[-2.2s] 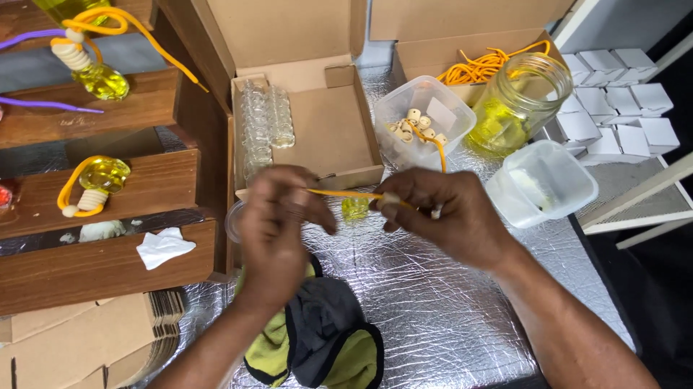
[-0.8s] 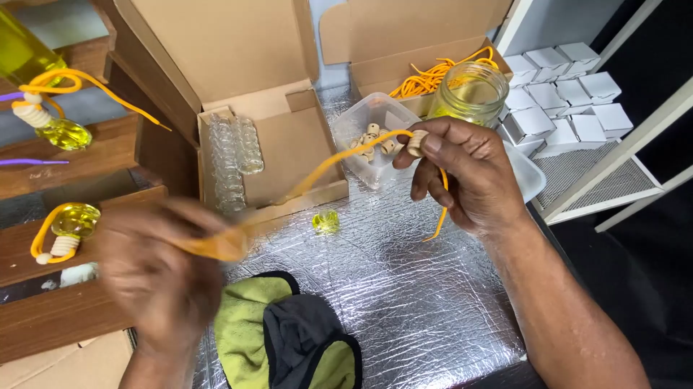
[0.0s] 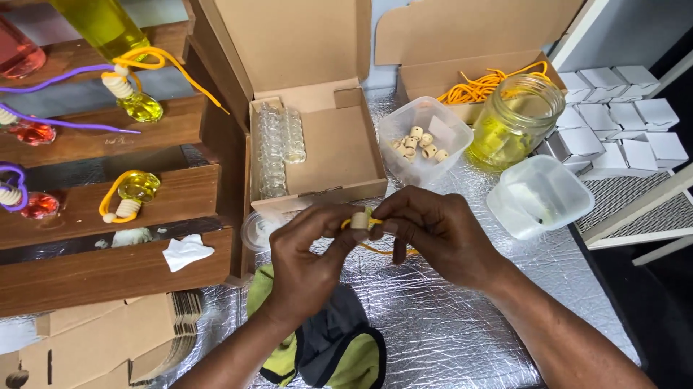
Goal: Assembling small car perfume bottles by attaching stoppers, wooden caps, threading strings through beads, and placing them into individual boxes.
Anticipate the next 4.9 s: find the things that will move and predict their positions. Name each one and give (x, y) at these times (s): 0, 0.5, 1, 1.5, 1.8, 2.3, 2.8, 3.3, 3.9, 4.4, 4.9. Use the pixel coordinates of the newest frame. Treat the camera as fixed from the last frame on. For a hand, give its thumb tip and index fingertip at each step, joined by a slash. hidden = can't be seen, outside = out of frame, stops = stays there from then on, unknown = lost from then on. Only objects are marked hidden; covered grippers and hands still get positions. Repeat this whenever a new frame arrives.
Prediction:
orange cord: (374, 249) (371, 251) (360, 215) (330, 204) (328, 208) (325, 211) (336, 214) (364, 277) (386, 299) stops
ribbed wooden cap: (360, 221) (350, 213) (334, 198) (264, 168) (261, 168) (256, 170) (278, 177) (330, 346) (368, 346) stops
left hand: (365, 227)/(362, 211) (352, 216)/(354, 204) (338, 207)/(331, 190) (267, 171)/(263, 165) (262, 167)/(262, 168) (248, 163)/(254, 171) (274, 175)/(277, 175) (264, 247)/(310, 226) (394, 273)/(397, 267) (395, 264)/(395, 271) (395, 261)/(400, 262)
right hand: (385, 227)/(374, 220) (383, 227)/(372, 225) (366, 237)/(342, 234) (384, 229)/(370, 255) (382, 239)/(370, 262) (388, 245)/(369, 265) (388, 250)/(367, 267) (397, 244)/(378, 248) (401, 260)/(408, 250) (402, 237)/(408, 249) (391, 246)/(391, 256)

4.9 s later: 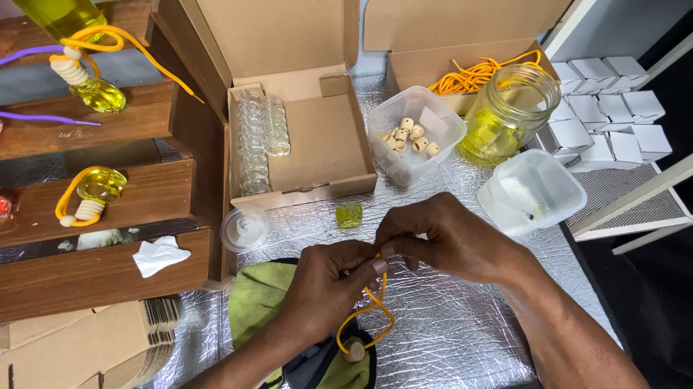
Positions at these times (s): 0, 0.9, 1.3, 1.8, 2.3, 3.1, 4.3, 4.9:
orange cord: (375, 301) (382, 293) (368, 288) (368, 289) (371, 292) (368, 293) (378, 320) (378, 320)
ribbed wooden cap: (354, 350) (364, 336) (354, 343) (351, 344) (351, 342) (362, 340) (350, 353) (350, 352)
left hand: (385, 263)/(390, 263) (387, 256)/(392, 260) (373, 244)/(379, 247) (375, 247)/(385, 249) (376, 245)/(381, 266) (366, 241)/(377, 262) (391, 276)/(384, 294) (390, 276)/(383, 296)
right hand: (381, 247)/(381, 258) (597, 291)/(527, 305) (415, 194)/(402, 179) (386, 223)/(376, 221) (385, 229)/(376, 219) (385, 225)/(383, 230) (434, 138)/(436, 139) (437, 133)/(440, 132)

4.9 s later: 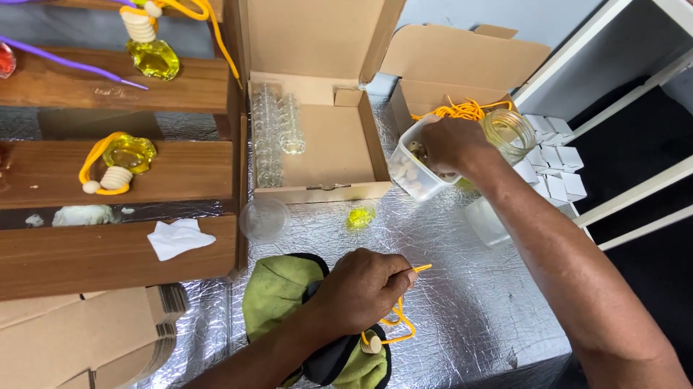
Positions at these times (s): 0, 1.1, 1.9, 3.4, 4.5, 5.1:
orange cord: (398, 313) (398, 313) (399, 313) (388, 294) stops
clear plastic tub of wooden caps and beads: (422, 159) (421, 158) (426, 156) (436, 152) stops
left hand: (413, 273)/(401, 292) (410, 273)/(404, 291) (410, 272)/(405, 290) (399, 244)/(406, 262) (405, 249)/(411, 263) (400, 253)/(406, 265)
right hand: (440, 155)/(439, 155) (438, 173)/(422, 171) (439, 172)/(427, 176) (427, 235)/(427, 226) stops

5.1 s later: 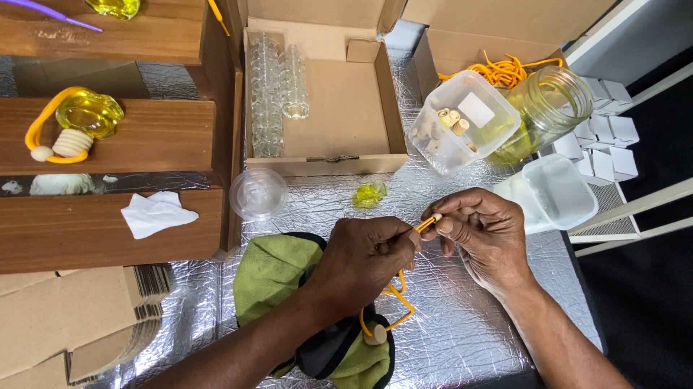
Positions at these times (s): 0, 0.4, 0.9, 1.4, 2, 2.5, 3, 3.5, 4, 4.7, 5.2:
orange cord: (397, 292) (397, 293) (398, 294) (398, 295) (400, 290) (401, 297) (542, 225) (514, 232) (449, 247) (427, 238) (457, 233)
ribbed wooden cap: (376, 334) (375, 335) (375, 334) (376, 335) (375, 334) (378, 336) hidden hidden hidden (410, 234) (412, 231)
small round wooden bead: (437, 217) (433, 219) (432, 221) (433, 223) (420, 236) (426, 248) (432, 262) hidden hidden hidden (421, 230)
left hand: (411, 242)/(417, 255) (407, 245)/(413, 256) (410, 246)/(412, 258) (404, 246)/(405, 257) (406, 239)/(413, 256) (428, 243)/(435, 239) (433, 262)/(438, 260) (424, 253)/(427, 252) (424, 250)/(423, 240) (419, 245)/(418, 223) (409, 244)/(423, 207)
right hand: (438, 221)/(441, 211) (434, 224)/(438, 214) (433, 226)/(437, 217) (433, 229)/(436, 221) (420, 239)/(422, 231) (440, 246)/(439, 245) (645, 178)/(644, 185) (622, 175)/(621, 174) (426, 260)/(415, 217) (430, 228)/(420, 230) (433, 223)/(422, 223)

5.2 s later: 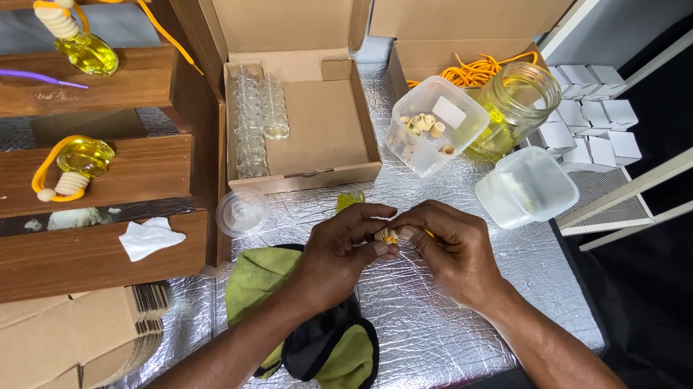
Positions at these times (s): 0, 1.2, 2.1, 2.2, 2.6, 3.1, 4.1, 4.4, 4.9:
orange cord: (427, 232) (421, 234) (390, 234) (424, 236) (421, 242) (426, 243) (429, 235) (410, 200) (379, 199)
ribbed wooden cap: (384, 234) (383, 241) (382, 235) (382, 233) (383, 236) (386, 236) (397, 232) (401, 200) (373, 200)
small glass bottle of yellow perfume: (350, 201) (350, 201) (350, 201) (350, 201) (350, 201) (350, 201) (350, 201) (350, 201) (361, 210)
left hand: (386, 247)/(396, 211) (380, 241)/(396, 216) (379, 233)/(392, 218) (379, 231)/(392, 220) (378, 232)/(387, 227) (379, 230)/(392, 227) (366, 227)/(370, 194) (353, 212)/(339, 186) (361, 222)/(365, 204)
right hand: (400, 224)/(389, 226) (396, 239)/(387, 228) (397, 233)/(389, 228) (396, 232)/(391, 227) (390, 241)/(388, 238) (397, 240)/(394, 239) (396, 239)/(392, 217) (405, 204)/(394, 192) (379, 199)/(364, 191)

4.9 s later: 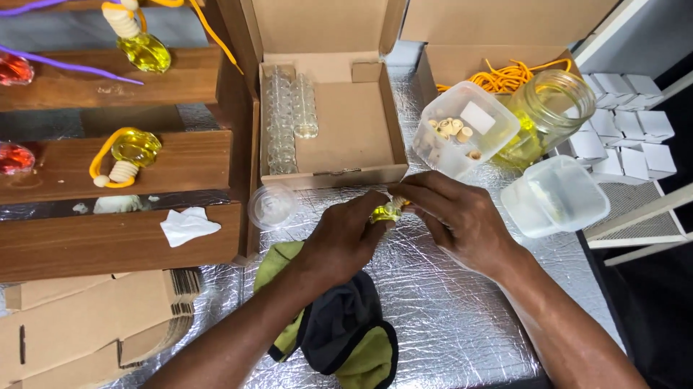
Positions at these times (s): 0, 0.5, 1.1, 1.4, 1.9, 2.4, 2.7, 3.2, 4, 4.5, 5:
orange cord: (406, 203) hidden hidden hidden hidden hidden hidden hidden hidden (406, 232) (395, 232)
ribbed wooden cap: (400, 203) (404, 218) (405, 219) (409, 223) (408, 225) (413, 225) (416, 225) (404, 226) (403, 227) (402, 227) hidden
small glass bottle of yellow perfume: (384, 213) (386, 223) (385, 227) (388, 229) (385, 228) (384, 228) (387, 229) (383, 230) stops
left hand: (385, 224)/(390, 207) (390, 230)/(397, 208) (393, 238)/(398, 212) (392, 239)/(395, 222) (386, 243)/(390, 221) (388, 241)/(389, 220) (392, 244)/(391, 220) (384, 242)/(387, 222) (371, 237)/(376, 223) (378, 236)/(376, 220) (374, 234)/(383, 222)
right hand: (405, 203)/(392, 195) (406, 217)/(393, 214) (409, 225)/(396, 211) (397, 241)/(401, 208) (402, 235)/(407, 213) (406, 230)/(404, 216) (403, 238)/(412, 216) (402, 229)/(418, 227) (393, 226)/(411, 235) (393, 229)/(416, 223) (384, 230)/(406, 237)

